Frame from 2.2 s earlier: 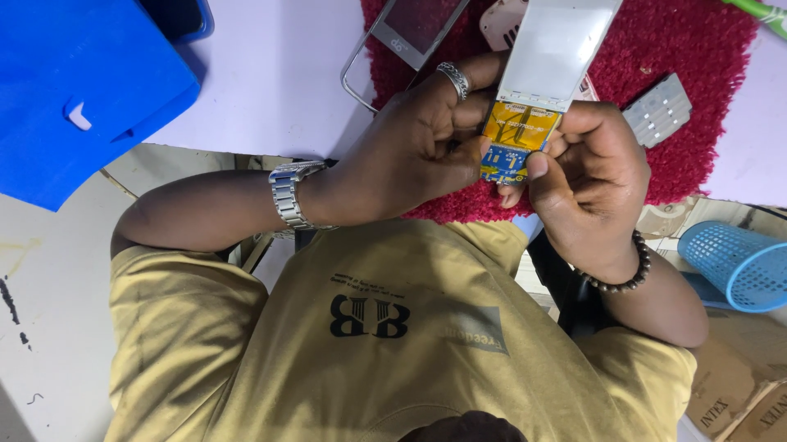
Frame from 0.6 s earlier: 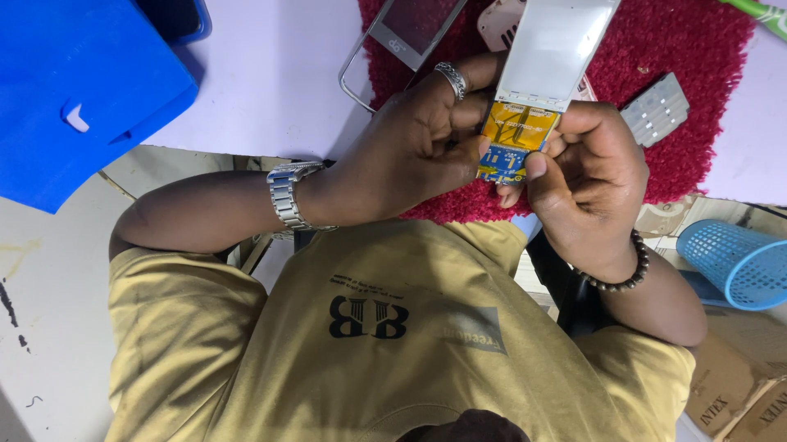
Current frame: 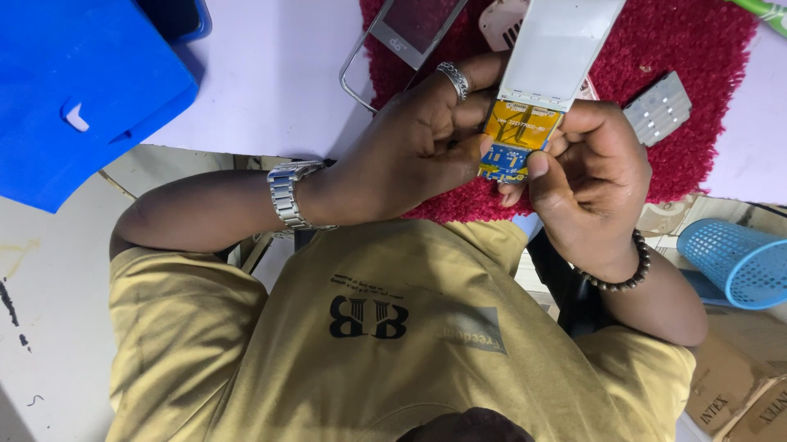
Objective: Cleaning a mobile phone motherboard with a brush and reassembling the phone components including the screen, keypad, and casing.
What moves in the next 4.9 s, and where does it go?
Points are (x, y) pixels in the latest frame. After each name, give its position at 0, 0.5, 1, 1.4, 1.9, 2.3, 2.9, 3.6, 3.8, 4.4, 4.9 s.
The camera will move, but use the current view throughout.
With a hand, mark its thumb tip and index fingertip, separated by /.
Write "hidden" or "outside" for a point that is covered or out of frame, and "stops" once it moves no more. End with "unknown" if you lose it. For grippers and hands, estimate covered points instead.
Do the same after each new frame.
left hand: (504, 168)/(529, 66) (502, 162)/(530, 65) (500, 156)/(527, 66) (504, 155)/(532, 70) (500, 154)/(527, 67) (504, 153)/(531, 73) (504, 153)/(529, 72) (504, 148)/(531, 72) stops

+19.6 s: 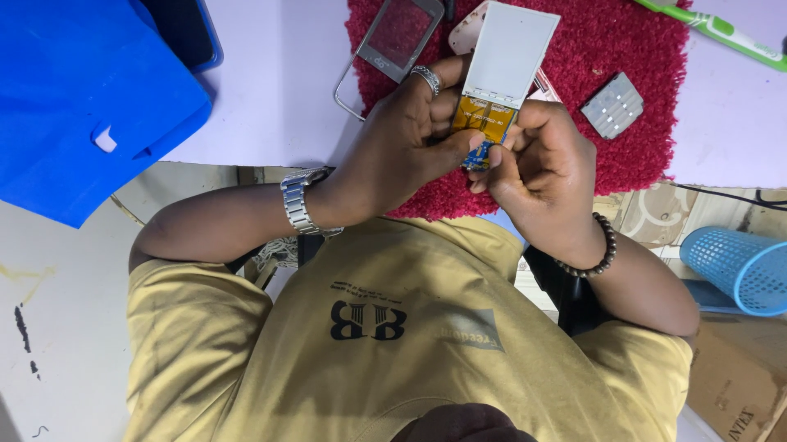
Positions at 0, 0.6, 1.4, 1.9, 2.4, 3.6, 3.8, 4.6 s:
right hand: (493, 145)/(502, 133) (494, 144)/(503, 129) (493, 144)/(500, 128) (492, 145)/(499, 126) (493, 145)/(500, 126) (492, 146)/(503, 131) (493, 147)/(501, 128) (497, 143)/(490, 116)

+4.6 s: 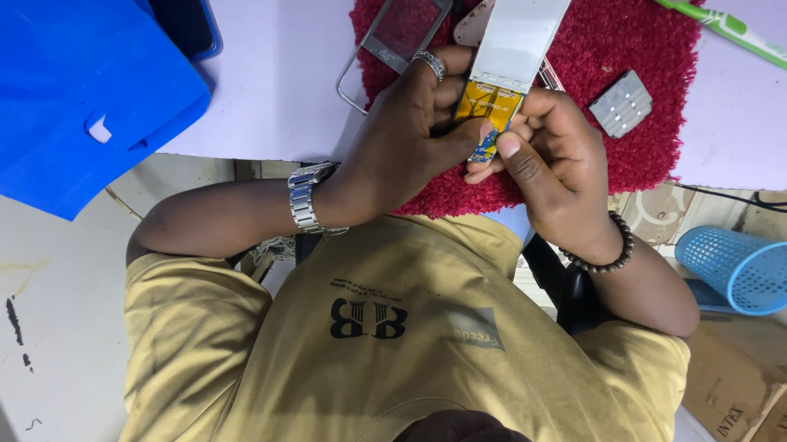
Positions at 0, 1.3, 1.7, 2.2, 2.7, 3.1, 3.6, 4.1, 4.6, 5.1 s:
phone motherboard with attached screen: (502, 74) (501, 75) (501, 76) (501, 77) (499, 77) (499, 76) (498, 77) (505, 76) (501, 83) (507, 89)
left hand: (491, 125)/(489, 71) (490, 128)/(487, 77) (490, 128)/(485, 78) (489, 130)/(485, 77) (489, 128)/(485, 80) (491, 129)/(486, 80) (491, 131)/(484, 82) (496, 139)/(493, 74) (455, 105)/(488, 77) (472, 127)/(494, 78)
right hand: (504, 139)/(498, 111) (502, 143)/(502, 116) (502, 144)/(502, 120) (497, 146)/(501, 120) (495, 147)/(500, 122) (495, 144)/(502, 127) (495, 149)/(500, 123) (519, 136)/(503, 113) (509, 138)/(509, 119) (506, 134)/(518, 125)

